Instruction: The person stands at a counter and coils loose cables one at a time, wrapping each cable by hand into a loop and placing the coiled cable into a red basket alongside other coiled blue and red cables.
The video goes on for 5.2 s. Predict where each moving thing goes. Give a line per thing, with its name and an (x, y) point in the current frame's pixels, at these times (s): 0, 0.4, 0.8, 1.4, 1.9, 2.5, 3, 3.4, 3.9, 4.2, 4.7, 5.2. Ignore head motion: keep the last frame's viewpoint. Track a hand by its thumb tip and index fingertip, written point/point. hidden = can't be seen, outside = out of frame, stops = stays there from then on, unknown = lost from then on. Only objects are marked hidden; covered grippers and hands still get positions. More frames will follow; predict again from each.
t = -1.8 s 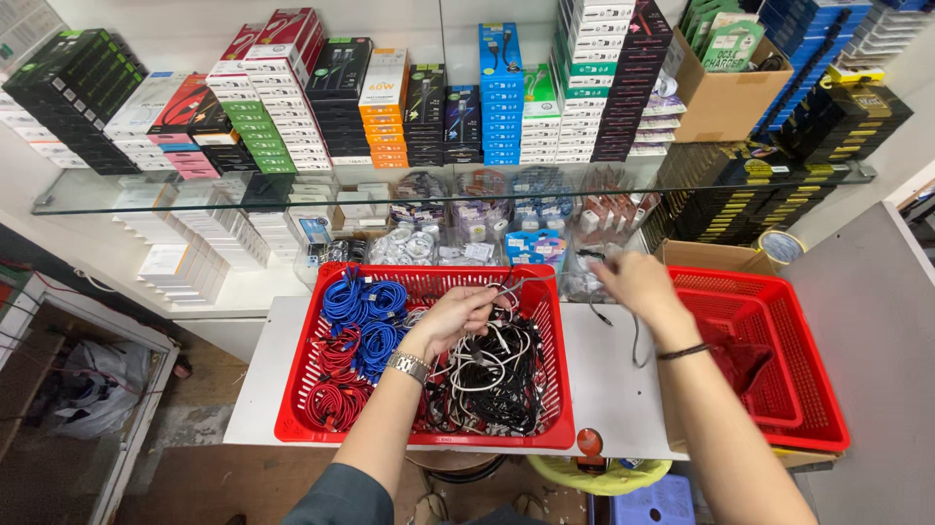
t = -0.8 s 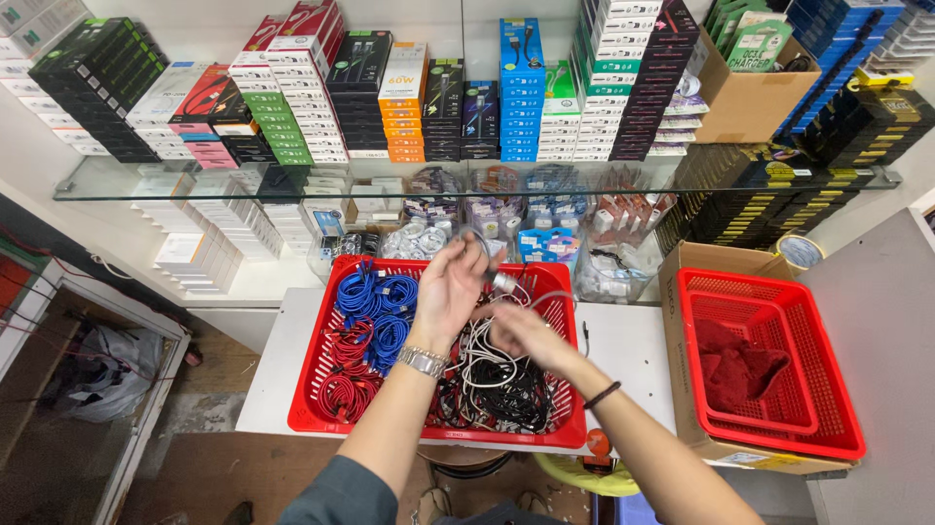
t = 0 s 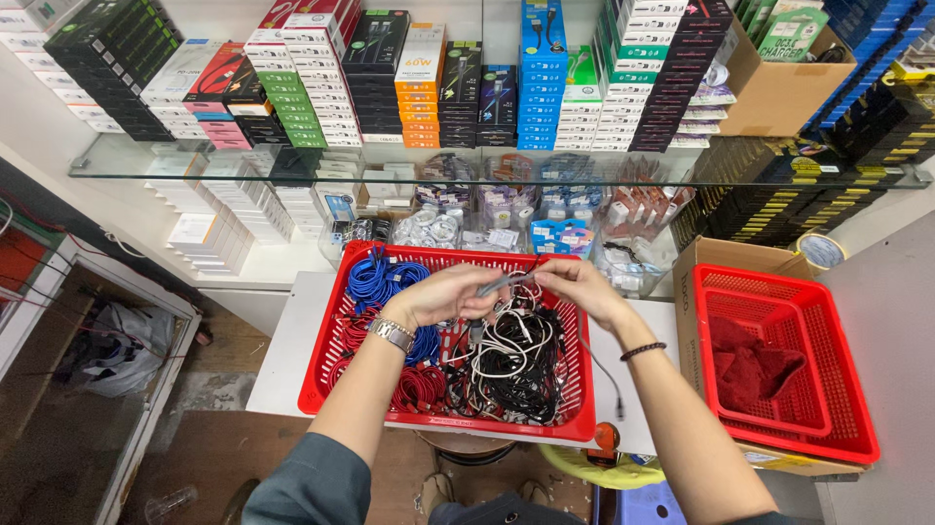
gray cable: (504, 283) (492, 287) (453, 260) (481, 278) (482, 284) (466, 288) (444, 293) (438, 304) (437, 294) (437, 294) (437, 294) hidden
white cable: (508, 343) (508, 343) (508, 343) (508, 343) (508, 343) (508, 343) (508, 343) (508, 343) (498, 347) (533, 297) (590, 259) (644, 226)
left hand: (500, 269)/(509, 300) (495, 276)/(491, 308) (470, 244)/(465, 255) (480, 276)/(487, 277) (485, 296)/(473, 304) (459, 298)/(469, 295) (436, 341)/(430, 304) (437, 367)/(433, 317) (471, 321)/(469, 309) (480, 310)/(480, 310) (547, 276)/(548, 284) (462, 259)/(470, 277)
right hand: (535, 276)/(525, 279) (522, 280)/(514, 280) (459, 324)/(447, 319) (495, 275)/(491, 256) (500, 275)/(501, 268) (489, 289)/(479, 275) (454, 282)/(456, 273) (450, 306)/(452, 286) (516, 333)/(522, 335) (562, 272)/(565, 271) (610, 254)/(600, 257) (801, 183)/(796, 196)

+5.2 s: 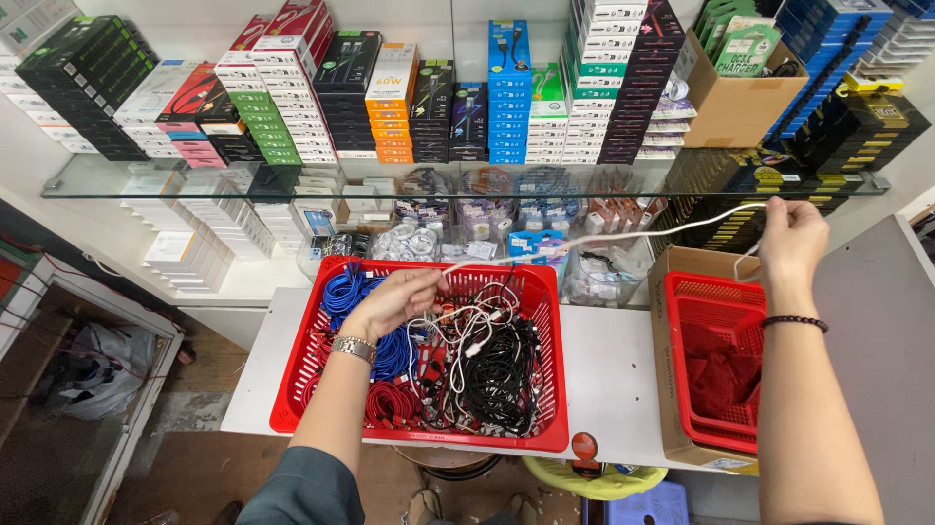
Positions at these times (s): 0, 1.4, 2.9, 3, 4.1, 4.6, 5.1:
white cable: (606, 238) (491, 242) (493, 246) (498, 248) (483, 285) (494, 287) (488, 293)
left hand: (439, 273)/(447, 291) (509, 224)/(525, 231) (497, 217)/(513, 229) (508, 236)/(509, 246) (486, 267)/(495, 270) (484, 286)/(491, 278) (478, 292)/(478, 290)
right hand: (766, 193)/(762, 205) (485, 295)/(477, 301) (497, 293)/(493, 303) (500, 285)/(499, 283) (497, 268)/(486, 263) (529, 261)/(527, 258) (503, 278)/(487, 282)

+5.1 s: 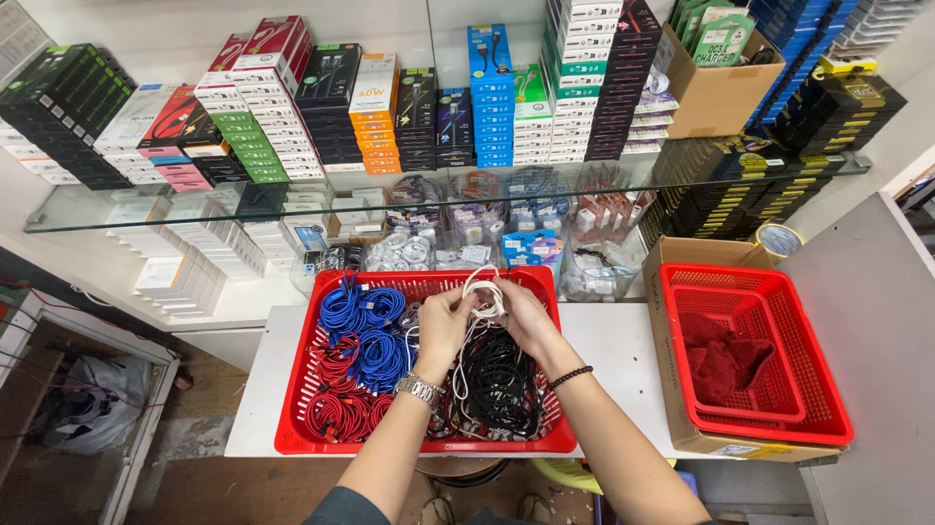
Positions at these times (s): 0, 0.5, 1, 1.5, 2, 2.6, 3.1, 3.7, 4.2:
white cable: (484, 296) (460, 273) (471, 275) (425, 275) (427, 311) (413, 310) stops
white cable: (465, 365) (465, 365) (465, 365) (465, 365) (465, 365) (465, 365) (478, 327) (489, 272) (543, 248)
left hand: (473, 295)/(474, 293) (460, 274)/(454, 256) (464, 277)/(469, 270) (423, 279)/(427, 274) (399, 322)/(401, 319) (410, 333)/(412, 332) (456, 320)/(462, 322) (391, 251)/(413, 257) (394, 268)/(400, 270)
right hand: (498, 279)/(482, 285) (500, 290)/(502, 283) (499, 270)/(492, 263) (442, 282)/(448, 257) (446, 307)/(445, 300) (447, 295)/(451, 283) (478, 299)/(475, 307) (560, 288)/(546, 281) (664, 234)/(643, 235)

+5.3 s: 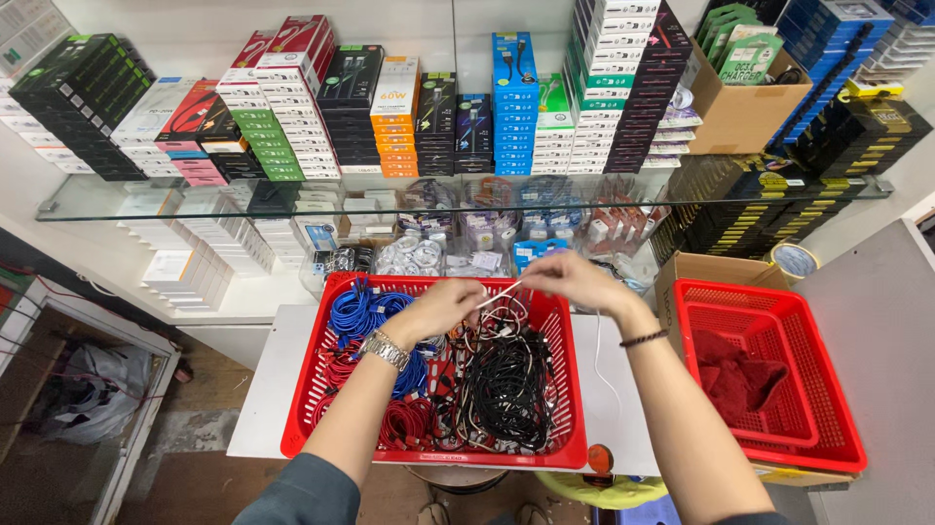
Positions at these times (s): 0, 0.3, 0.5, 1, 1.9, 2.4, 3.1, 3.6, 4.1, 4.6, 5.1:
white cable: (504, 293) (482, 280) (504, 301) (529, 299) (489, 286) (494, 287) (508, 285) (486, 292) (479, 298) (481, 290) (435, 281)
left hand: (484, 292)/(486, 307) (485, 254)/(499, 260) (497, 294)/(504, 317) (507, 293)/(497, 302) (490, 272)/(493, 295) (494, 263)/(504, 275) (498, 289)/(502, 286) (478, 291)/(469, 283) (474, 290)/(468, 280) (476, 296)/(479, 290) (429, 286)/(437, 281)
right hand: (527, 283)/(521, 287) (490, 319)/(476, 330) (534, 285)/(527, 292) (556, 297)/(546, 300) (512, 275)/(507, 271) (507, 280)/(497, 276) (529, 262)/(520, 261) (502, 279)/(487, 277) (500, 321)/(504, 277) (510, 291)/(501, 283) (461, 279)/(455, 263)

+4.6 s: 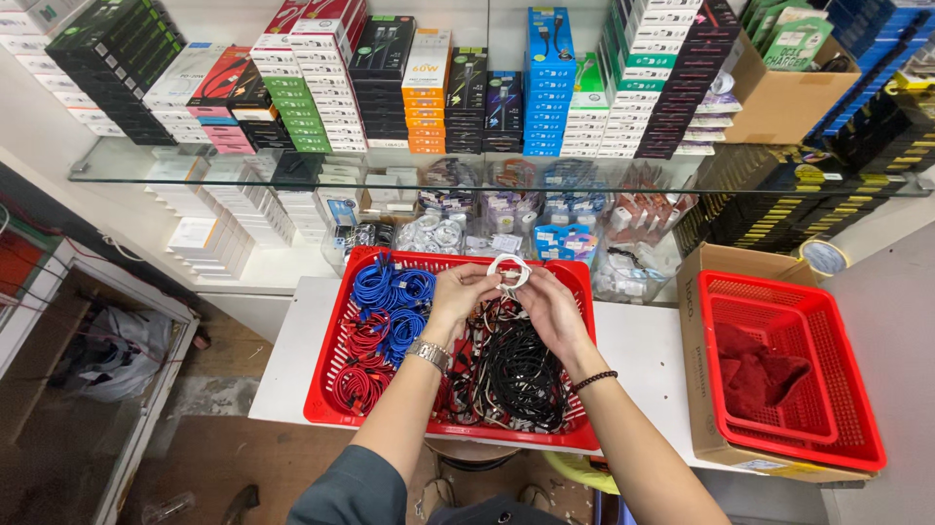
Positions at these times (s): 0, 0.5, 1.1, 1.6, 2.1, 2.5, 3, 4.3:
white cable: (508, 271) (462, 258) (438, 294) (442, 289) (445, 293) (445, 293) hidden hidden
black cable: hidden hidden hidden hidden (500, 320) (571, 257) (590, 251) (506, 267)
left hand: (497, 278)/(499, 273) (450, 266)/(458, 262) (427, 321)/(424, 285) (450, 301)/(449, 278) (503, 336)/(503, 344) (474, 293)/(486, 312) (471, 258)/(484, 269) (488, 237)/(506, 243)
right hand: (532, 275)/(523, 267) (484, 260)/(478, 244) (454, 299)/(451, 284) (516, 306)/(532, 322) (510, 296)/(496, 313) (614, 198)/(599, 189) (742, 234)/(758, 205) (509, 287)/(500, 299)

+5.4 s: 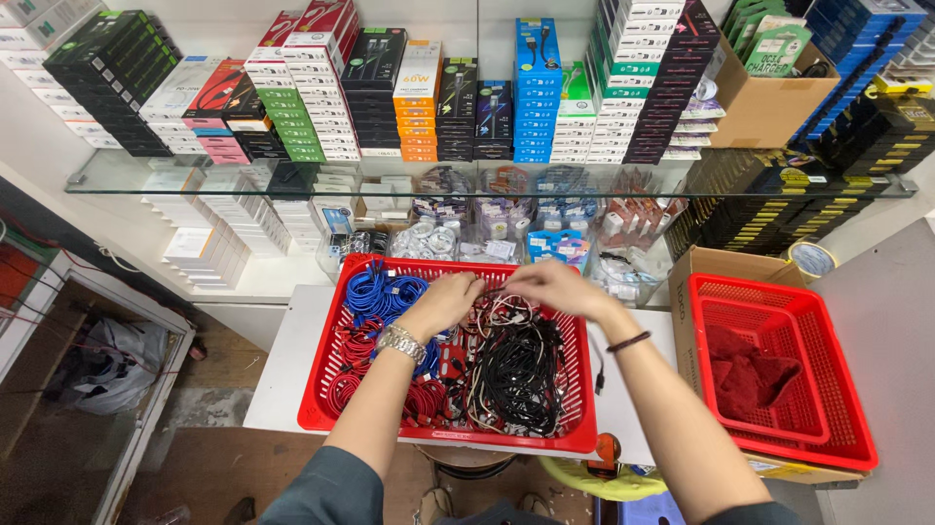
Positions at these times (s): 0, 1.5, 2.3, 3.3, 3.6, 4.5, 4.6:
black cable: (494, 289) (494, 302) (477, 290) (479, 289) (481, 282) (454, 277) (462, 279)
left hand: (483, 283)/(477, 299) (489, 301)/(493, 300) (473, 292)/(468, 299) (465, 290)/(463, 280) (473, 289)/(476, 282) (441, 282)/(444, 276) (445, 287)/(446, 280)
right hand: (517, 288)/(512, 291) (509, 269)/(496, 271) (483, 302)/(477, 288) (479, 313)/(488, 286) (531, 270)/(529, 263) (463, 286)/(460, 272) (468, 287)/(466, 271)

